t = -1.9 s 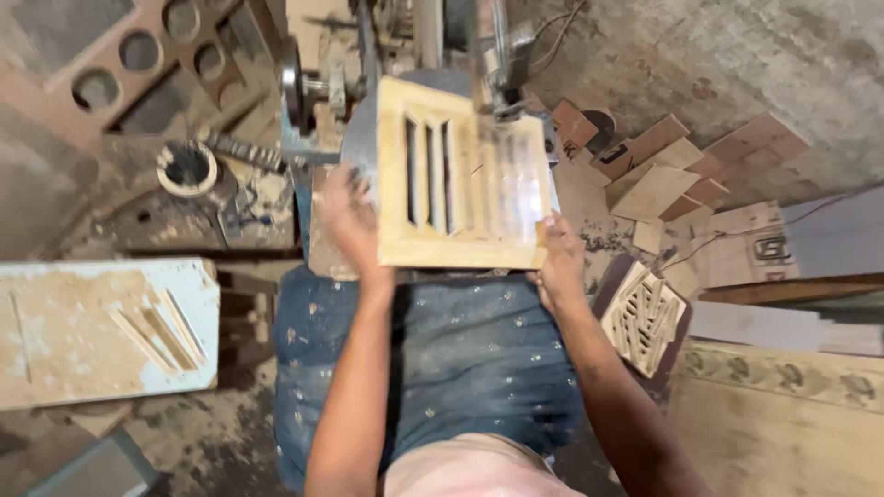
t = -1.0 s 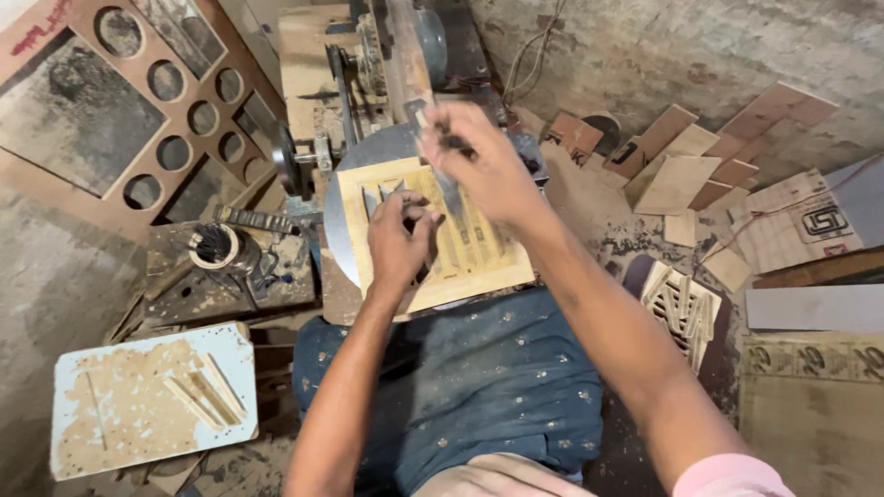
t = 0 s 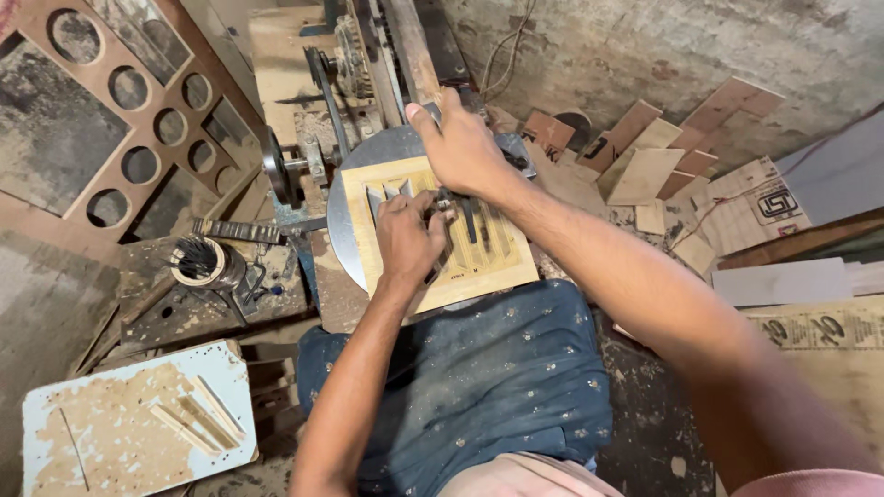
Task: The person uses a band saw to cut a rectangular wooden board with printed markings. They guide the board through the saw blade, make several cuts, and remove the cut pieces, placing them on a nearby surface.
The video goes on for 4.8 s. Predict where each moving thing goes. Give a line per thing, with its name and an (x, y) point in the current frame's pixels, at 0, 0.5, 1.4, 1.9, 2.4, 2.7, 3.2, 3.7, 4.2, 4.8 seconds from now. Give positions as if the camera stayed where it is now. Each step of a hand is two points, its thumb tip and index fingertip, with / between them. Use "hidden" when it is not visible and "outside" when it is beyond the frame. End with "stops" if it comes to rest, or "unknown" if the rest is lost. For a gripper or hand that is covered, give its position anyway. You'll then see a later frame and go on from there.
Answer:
slotted wooden board with printed markings: (439, 235) (439, 235) (437, 230) (432, 237) (429, 228) (427, 226) (421, 228) (425, 229) (428, 223) (436, 220)
left hand: (447, 212)/(436, 200) (443, 222)/(433, 202) (442, 223)/(433, 218) (401, 201)/(395, 168) (404, 188)/(388, 152) (400, 192)/(387, 161) (400, 199)/(384, 160) (407, 194)/(395, 162) (411, 188)/(401, 152) (419, 185)/(414, 150)
right hand: (414, 110)/(445, 103) (414, 123)/(441, 124) (453, 249)/(466, 200) (448, 213)/(441, 212) (547, 336)/(543, 323) unknown

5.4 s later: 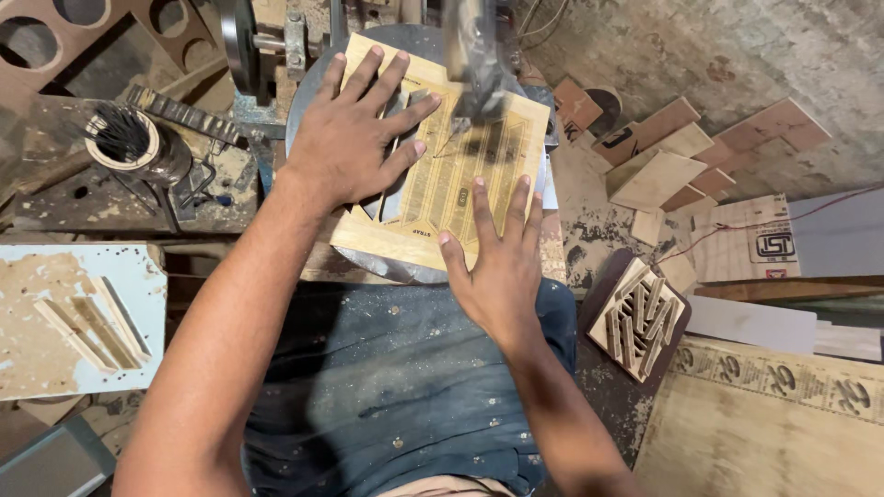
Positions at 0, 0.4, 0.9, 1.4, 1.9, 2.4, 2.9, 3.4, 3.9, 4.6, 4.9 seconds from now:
slotted wooden board with printed markings: (435, 159) (435, 156) (430, 160) (426, 159) (424, 163) (429, 153) (429, 151) (430, 145) (428, 137) (428, 132) (428, 127)
left hand: (424, 145)/(433, 98) (422, 143)/(435, 95) (419, 144)/(425, 93) (415, 141)/(417, 88) (410, 143)/(414, 92) (419, 131)/(421, 80) (419, 130)/(421, 80) (419, 123)/(420, 75) (421, 116)/(421, 69) (421, 109)/(424, 59) (422, 104)/(425, 57)
right hand: (443, 237)/(478, 182) (443, 235)/(477, 179) (455, 229)/(479, 168) (457, 225)/(478, 165) (454, 225)/(476, 165) (458, 216)/(480, 158) (459, 214)/(484, 161) (457, 208)/(483, 152) (460, 201)/(487, 154) (460, 195)/(485, 141) (459, 191)/(484, 139)

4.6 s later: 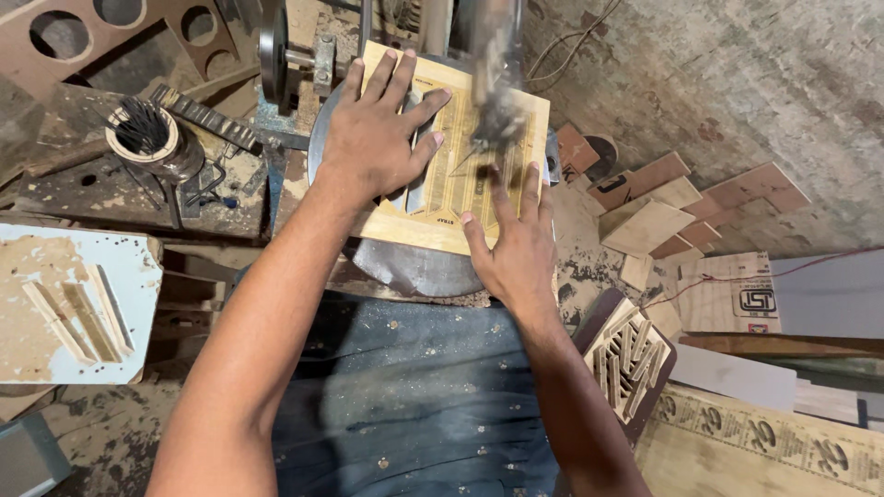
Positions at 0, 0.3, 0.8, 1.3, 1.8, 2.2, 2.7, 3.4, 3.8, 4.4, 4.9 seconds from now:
slotted wooden board with printed markings: (442, 156) (443, 151) (446, 146) (448, 138) (448, 135) (448, 131) (448, 131) (447, 140) (438, 138) (424, 131) (395, 142)
left hand: (438, 134)/(445, 90) (439, 130)/(446, 88) (440, 124)/(447, 81) (444, 119)/(452, 73) (444, 115)/(451, 69) (444, 111)/(451, 64) (443, 107)/(448, 62) (428, 114)/(434, 67) (420, 116)/(424, 68) (405, 151)/(411, 105) (416, 289)/(415, 186)
right hand: (467, 218)/(494, 170) (467, 214)/(494, 168) (467, 209)/(496, 162) (470, 204)/(499, 157) (470, 201)/(499, 156) (471, 195)/(498, 159) (469, 193)/(496, 152) (446, 236)/(478, 197) (456, 227)/(480, 186) (457, 207)/(478, 176) (461, 190)/(463, 167)

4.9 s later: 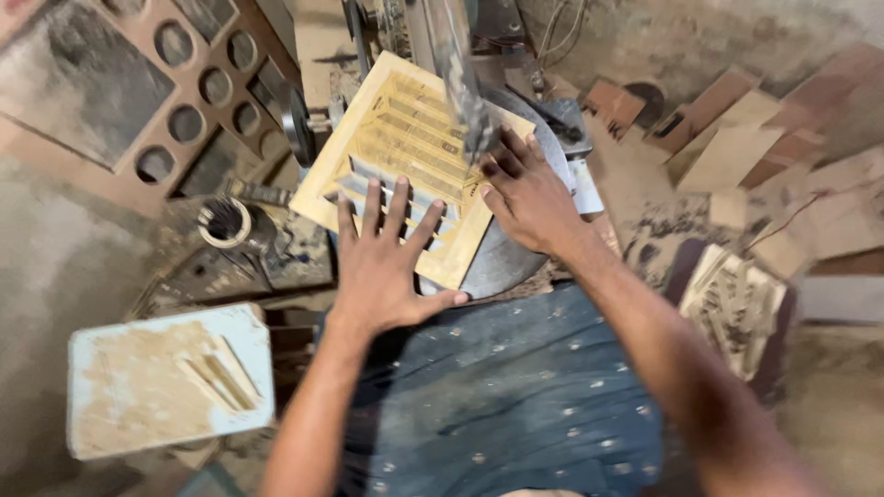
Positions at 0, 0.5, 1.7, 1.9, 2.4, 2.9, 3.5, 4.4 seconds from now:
slotted wooden board with printed markings: (412, 168) (416, 169) (414, 157) (415, 155) (414, 152) (415, 147) (414, 152) (411, 163)
left hand: (464, 294)/(439, 202) (473, 294)/(443, 205) (464, 282)/(440, 191) (463, 278)/(437, 188) (463, 273)/(438, 184) (463, 268)/(439, 181) (428, 207)/(396, 146) (359, 194)/(313, 153)
right hand: (486, 191)/(483, 168) (487, 195)/(487, 175) (491, 182)/(493, 161) (492, 180)/(492, 158) (492, 175)/(493, 155) (493, 172)/(494, 145) (470, 222)/(491, 168) (478, 216)/(488, 168)

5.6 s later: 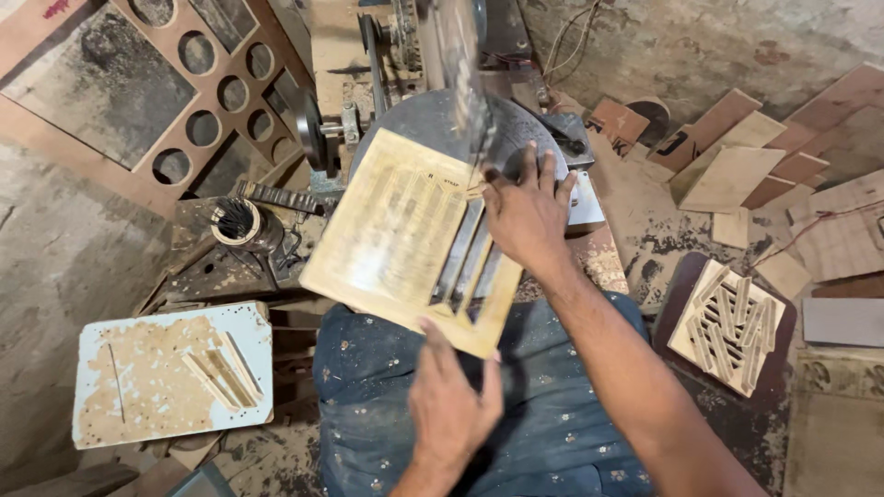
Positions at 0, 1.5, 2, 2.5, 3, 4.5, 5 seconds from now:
slotted wooden board with printed markings: (421, 242) (456, 246) (456, 245) (457, 242) (459, 237) (457, 223) (457, 218)
left hand: (494, 360)/(421, 318) (423, 317)/(457, 267) (416, 317)/(457, 265) (423, 311)/(458, 262) (425, 308)/(461, 258) (423, 285)/(456, 242) (418, 280)/(455, 236)
right hand: (487, 193)/(492, 179) (481, 183)/(478, 163) (485, 183)/(491, 171) (486, 181)/(485, 156) (487, 175)/(475, 134) (487, 165)/(485, 132) (491, 162)/(495, 120)

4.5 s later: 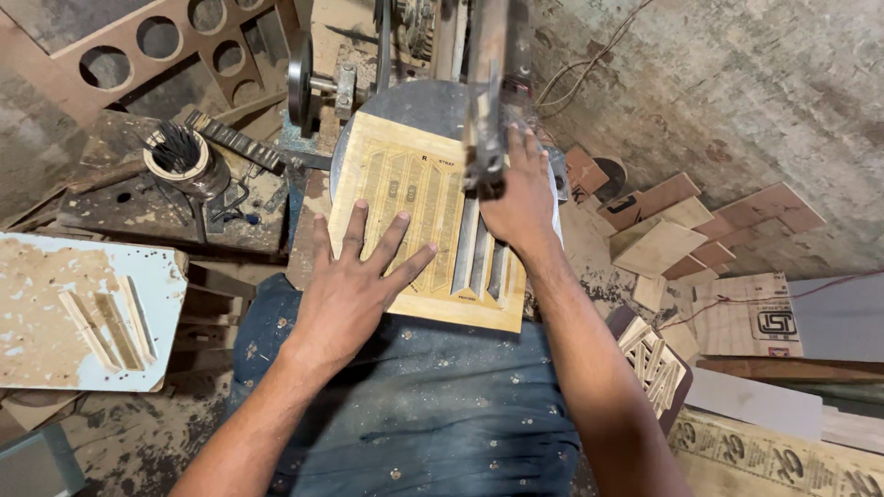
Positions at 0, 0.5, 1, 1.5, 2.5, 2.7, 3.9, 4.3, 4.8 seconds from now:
slotted wooden board with printed markings: (434, 225) (435, 220) (437, 214) (433, 214) (440, 196) (441, 195) (440, 188) (441, 185) (443, 178)
left hand: (384, 279)/(431, 244) (379, 273)/(432, 238) (375, 267)/(432, 233) (383, 264)/(434, 231) (383, 244)/(436, 216) (391, 285)/(438, 212) (436, 282)/(436, 202) (438, 276)/(437, 196) (438, 268)/(438, 188)
right hand: (476, 176)/(482, 143) (481, 174)/(494, 134) (480, 173)/(485, 154) (490, 183)/(493, 150) (491, 166)/(490, 137) (492, 169)/(494, 121) (497, 174)/(502, 111) (486, 160)/(494, 113) (497, 154)/(498, 122)

